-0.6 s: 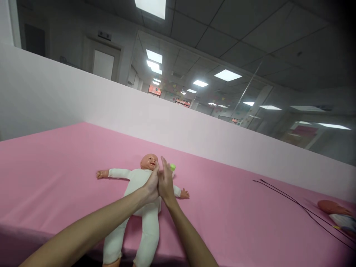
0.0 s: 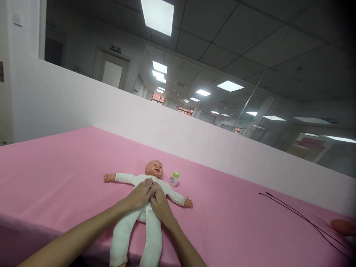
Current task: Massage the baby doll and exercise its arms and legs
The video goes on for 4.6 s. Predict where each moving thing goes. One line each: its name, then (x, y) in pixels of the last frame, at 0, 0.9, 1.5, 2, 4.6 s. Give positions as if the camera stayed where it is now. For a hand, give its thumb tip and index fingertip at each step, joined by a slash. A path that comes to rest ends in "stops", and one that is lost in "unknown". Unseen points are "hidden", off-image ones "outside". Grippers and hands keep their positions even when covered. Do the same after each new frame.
baby doll in white bodysuit: (145, 196) (145, 196) (146, 202) (145, 205) (139, 210)
left hand: (156, 184)/(156, 178) (142, 201)/(140, 190) unknown
right hand: (148, 192)/(149, 181) (168, 192)/(167, 186) (183, 199)/(186, 203) (172, 183)/(170, 188) (180, 183)/(178, 185)

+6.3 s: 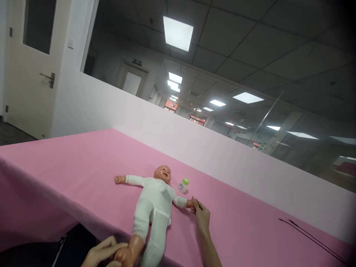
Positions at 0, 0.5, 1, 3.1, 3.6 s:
right hand: (193, 196)/(192, 201) (185, 189)/(182, 192) (187, 187)/(185, 189) (182, 191)/(180, 194) (190, 193)/(188, 197)

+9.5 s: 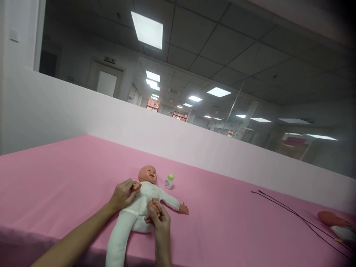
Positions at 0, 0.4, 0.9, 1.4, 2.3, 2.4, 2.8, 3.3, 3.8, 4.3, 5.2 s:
left hand: (139, 189)/(139, 187) (122, 172)/(123, 177) (135, 184)/(135, 184) (126, 175)/(126, 177) (117, 171)/(119, 178) (128, 177)/(128, 179) (133, 181)/(132, 181) (124, 173)/(125, 178) (125, 174)/(126, 178) (131, 180)/(131, 180) (135, 186)/(136, 184)
right hand: (151, 207)/(151, 200) outside (149, 215)/(150, 206) unknown

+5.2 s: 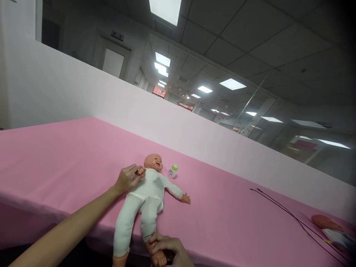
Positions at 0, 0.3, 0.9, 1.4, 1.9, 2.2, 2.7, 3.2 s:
left hand: (142, 173)/(142, 171) (129, 158)/(130, 163) (143, 176)/(146, 173) (123, 156)/(125, 162) (129, 158)/(128, 165) stops
right hand: outside/(154, 249) (161, 194)/(160, 186) unknown

